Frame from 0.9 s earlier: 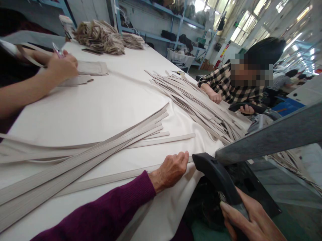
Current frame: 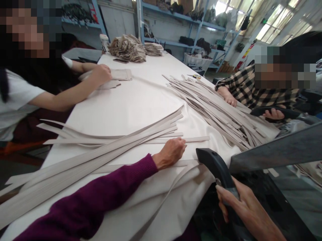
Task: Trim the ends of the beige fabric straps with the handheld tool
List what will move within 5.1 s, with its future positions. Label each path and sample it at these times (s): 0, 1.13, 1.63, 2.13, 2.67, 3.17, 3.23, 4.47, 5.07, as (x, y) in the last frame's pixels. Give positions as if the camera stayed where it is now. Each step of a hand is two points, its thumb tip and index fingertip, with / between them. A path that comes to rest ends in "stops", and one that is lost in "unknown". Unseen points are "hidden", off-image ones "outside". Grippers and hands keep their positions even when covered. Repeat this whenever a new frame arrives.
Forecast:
black handheld trimming tool with hose: (221, 171) hidden hidden (235, 171) (210, 165) (229, 160) (228, 161) (198, 144) (197, 155)
beige fabric strap: (170, 191) hidden (132, 102) stops
beige fabric strap: (143, 142) (143, 142) (143, 142) (142, 143) (128, 149) (124, 151) (125, 151) hidden (111, 159)

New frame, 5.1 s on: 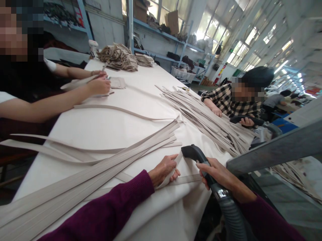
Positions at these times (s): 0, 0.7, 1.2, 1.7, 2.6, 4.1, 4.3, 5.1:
black handheld trimming tool with hose: (203, 164) (214, 157) (207, 158) (214, 158) (216, 161) (219, 160) (212, 161) (211, 161)
beige fabric strap: (121, 176) (122, 176) (124, 172) (125, 172) (127, 174) (132, 171) stops
right hand: (197, 163)/(200, 172) (209, 161)/(211, 165) (206, 165)/(207, 166) (211, 166)/(213, 167) (214, 170)/(215, 171) (217, 173)/(220, 179) (212, 174)/(214, 179) (210, 171)/(212, 176)

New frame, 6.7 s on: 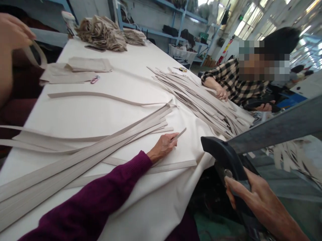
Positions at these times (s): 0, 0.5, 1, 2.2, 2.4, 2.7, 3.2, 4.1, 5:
black handheld trimming tool with hose: (231, 162) (221, 170) (235, 177) (209, 164) (211, 160) (206, 162) (209, 160) (198, 163) (208, 147)
left hand: (178, 142)/(181, 144) (180, 153)/(179, 154) (192, 176)/(190, 167) (180, 149)/(178, 156) (179, 149)/(177, 156) (178, 149)/(176, 155) (174, 151)/(170, 153) (174, 144)/(174, 151) (177, 148)/(180, 150)
right hand: (226, 175)/(231, 186) (217, 183)/(218, 189) (233, 193)/(236, 199) (204, 176)/(206, 182) (206, 175)/(209, 182) (202, 174)/(204, 180) (203, 171)/(206, 179) (192, 173)/(194, 179) (201, 153)/(203, 159)

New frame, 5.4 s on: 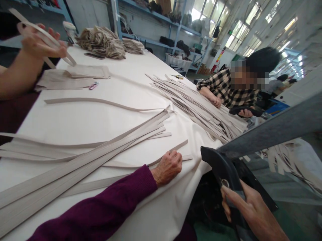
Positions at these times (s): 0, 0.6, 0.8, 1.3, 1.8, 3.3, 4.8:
black handheld trimming tool with hose: (226, 172) (211, 163) (210, 159) (205, 157) (198, 156) (186, 141) (186, 143)
beige fabric strap: hidden hidden hidden (94, 148) (90, 138) (101, 137) (102, 138)
left hand: (179, 162)/(179, 161) (179, 160)/(178, 160) (172, 148)/(170, 150) (157, 136)/(157, 136) (165, 142)/(165, 143) (172, 138)/(176, 138) (171, 136)/(172, 144)
right hand: (221, 184)/(224, 195) (205, 175)/(208, 182) (206, 175)/(208, 184) (200, 170)/(203, 179) (194, 166)/(195, 172) (181, 151)/(183, 155) (180, 152)/(183, 157)

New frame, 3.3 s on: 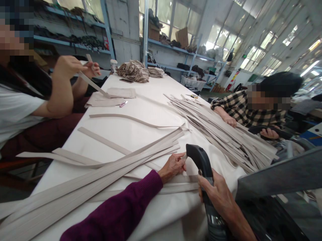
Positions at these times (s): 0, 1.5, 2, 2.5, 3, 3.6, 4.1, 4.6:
black handheld trimming tool with hose: (204, 166) (205, 168) (213, 168) (208, 174) (211, 170) (210, 171) (223, 170) (212, 171)
beige fabric strap: hidden hidden hidden hidden hidden (99, 182) (101, 182) (104, 190)
left hand: (189, 159)/(193, 159) (188, 158)/(188, 166) (187, 155)/(187, 164) (189, 158)/(190, 157) (189, 163)/(194, 157) (189, 166)/(193, 167) (166, 147)/(166, 147) (180, 152)/(184, 149)
right hand: (199, 177)/(201, 181) (199, 178)/(201, 183) (207, 175)/(209, 181) (203, 186)/(206, 195) (204, 178)/(206, 185) (205, 176)/(207, 184) (216, 181)/(219, 192) (205, 185)/(208, 195)

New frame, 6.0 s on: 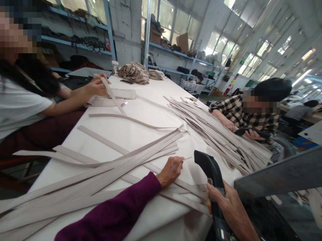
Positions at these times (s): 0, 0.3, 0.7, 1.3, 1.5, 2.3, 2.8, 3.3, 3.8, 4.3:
black handheld trimming tool with hose: (214, 173) (205, 175) (203, 165) (201, 164) (201, 173) (196, 173) (198, 165) (199, 172) (202, 169) (206, 167)
left hand: (185, 163)/(186, 167) (184, 157)/(185, 159) (186, 166)/(189, 167) (185, 162)/(186, 162) (185, 161)/(183, 165) (184, 158)/(184, 161) (185, 161)/(184, 168) (184, 159)/(183, 161) (184, 161)/(183, 167) (183, 161)/(186, 156)
right hand: (208, 182)/(209, 191) (200, 187)/(203, 197) (196, 173)/(198, 178) (194, 172)/(197, 177) (196, 183)/(198, 191) (191, 178)/(192, 184) (192, 174)/(195, 179) (194, 182)/(196, 189) (196, 176)/(197, 181) (200, 171)/(201, 177)

